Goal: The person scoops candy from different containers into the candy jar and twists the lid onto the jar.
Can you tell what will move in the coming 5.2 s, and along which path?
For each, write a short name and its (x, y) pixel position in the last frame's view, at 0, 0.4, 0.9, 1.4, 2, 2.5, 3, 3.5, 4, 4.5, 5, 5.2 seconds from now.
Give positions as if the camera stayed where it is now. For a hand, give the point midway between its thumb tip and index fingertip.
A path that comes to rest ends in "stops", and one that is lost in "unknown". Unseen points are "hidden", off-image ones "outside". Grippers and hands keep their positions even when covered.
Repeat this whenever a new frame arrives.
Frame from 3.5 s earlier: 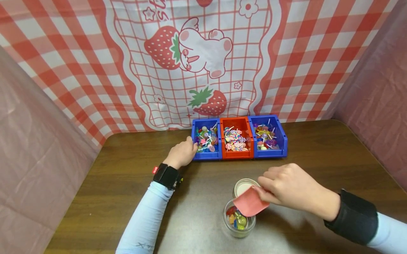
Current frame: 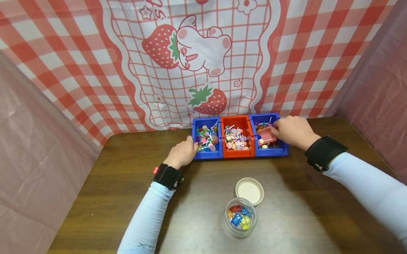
pink plastic scoop: (267, 135) (268, 136) (267, 136) (268, 133) (267, 133) (269, 134) (272, 134) (275, 133) (277, 132) (269, 138) (257, 158) (254, 169)
scoopful of blue and pale round lollipops: hidden hidden hidden hidden (261, 137) (261, 138) (263, 137) (265, 134) (267, 132) (260, 139) (248, 162) (245, 173)
right hand: (278, 132) (280, 133) (278, 133) (282, 132) (277, 131) (283, 132) (285, 133) (288, 132) (290, 131) (286, 137) (272, 155) (269, 163)

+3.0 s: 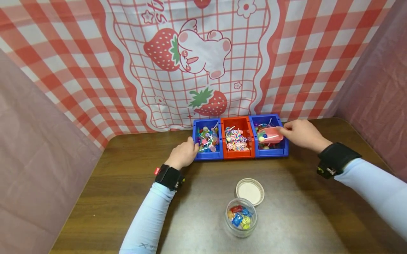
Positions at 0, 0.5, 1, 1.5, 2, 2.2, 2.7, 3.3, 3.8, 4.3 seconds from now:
pink plastic scoop: (272, 135) (275, 134) (277, 133) (269, 139) (257, 159) (254, 170) (253, 191) (253, 200) (253, 201) (254, 196)
scoopful of blue and pale round lollipops: (263, 138) (265, 135) (267, 133) (260, 140) (248, 163) (245, 174) (244, 196) (242, 211) (238, 218) (238, 218)
right hand: (285, 134) (288, 133) (290, 132) (285, 138) (272, 156) (269, 164) (267, 180) (266, 186) (266, 187) (268, 182)

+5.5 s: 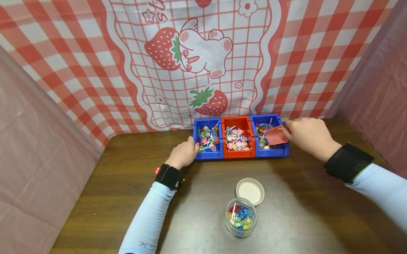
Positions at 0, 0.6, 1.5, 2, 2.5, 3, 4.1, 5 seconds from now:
pink plastic scoop: (277, 135) (270, 136) (267, 137) (266, 136) (269, 138) (268, 136) (272, 137) (257, 168)
scoopful of yellow candies: hidden hidden hidden hidden (264, 143) (263, 141) (263, 140) (250, 174)
right hand: (290, 131) (278, 132) (278, 134) (276, 134) (283, 135) (281, 134) (289, 137) (274, 164)

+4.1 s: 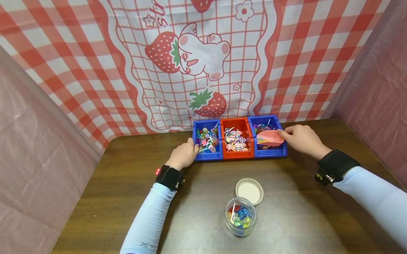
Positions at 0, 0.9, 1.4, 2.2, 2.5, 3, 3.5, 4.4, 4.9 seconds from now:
pink plastic scoop: (270, 138) (255, 167) (252, 193) (251, 199) (249, 174) (244, 140) (240, 139) stops
scoopful of yellow candies: (261, 140) (249, 174) (244, 198) (241, 218) hidden hidden hidden hidden hidden
right hand: (286, 137) (272, 163) (267, 182) (265, 188) (264, 164) (255, 134) (243, 130) (237, 129) (242, 127)

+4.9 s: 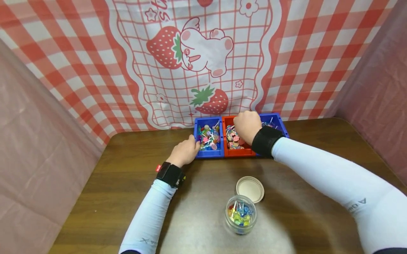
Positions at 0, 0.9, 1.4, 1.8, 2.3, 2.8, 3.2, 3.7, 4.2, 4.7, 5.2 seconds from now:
pink plastic scoop: (241, 139) (237, 138) (239, 137) (241, 135) (238, 135) (241, 134) (242, 133) (247, 132) (250, 142) (254, 171) (259, 197)
scoopful of swirl lollipops: hidden hidden hidden hidden hidden (232, 133) (232, 131) (237, 131) (240, 143) (243, 175) (248, 203)
right hand: (244, 125) (247, 131) (250, 130) (254, 131) (251, 131) (256, 131) (257, 130) (263, 131) (265, 140) (268, 164) (272, 185)

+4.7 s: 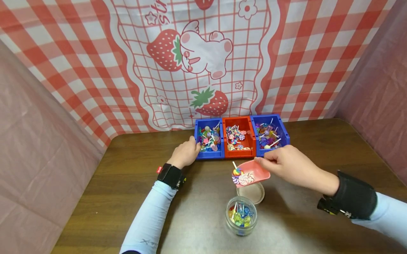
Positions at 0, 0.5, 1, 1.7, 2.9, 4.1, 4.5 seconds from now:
pink plastic scoop: (254, 172) (259, 198) (259, 203) (254, 203) (245, 133) (243, 138) (240, 134)
scoopful of swirl lollipops: (243, 176) (249, 204) (251, 210) (248, 212) (238, 218) stops
right hand: (268, 165) (272, 185) (271, 189) (267, 192) (256, 128) (244, 123) (248, 124)

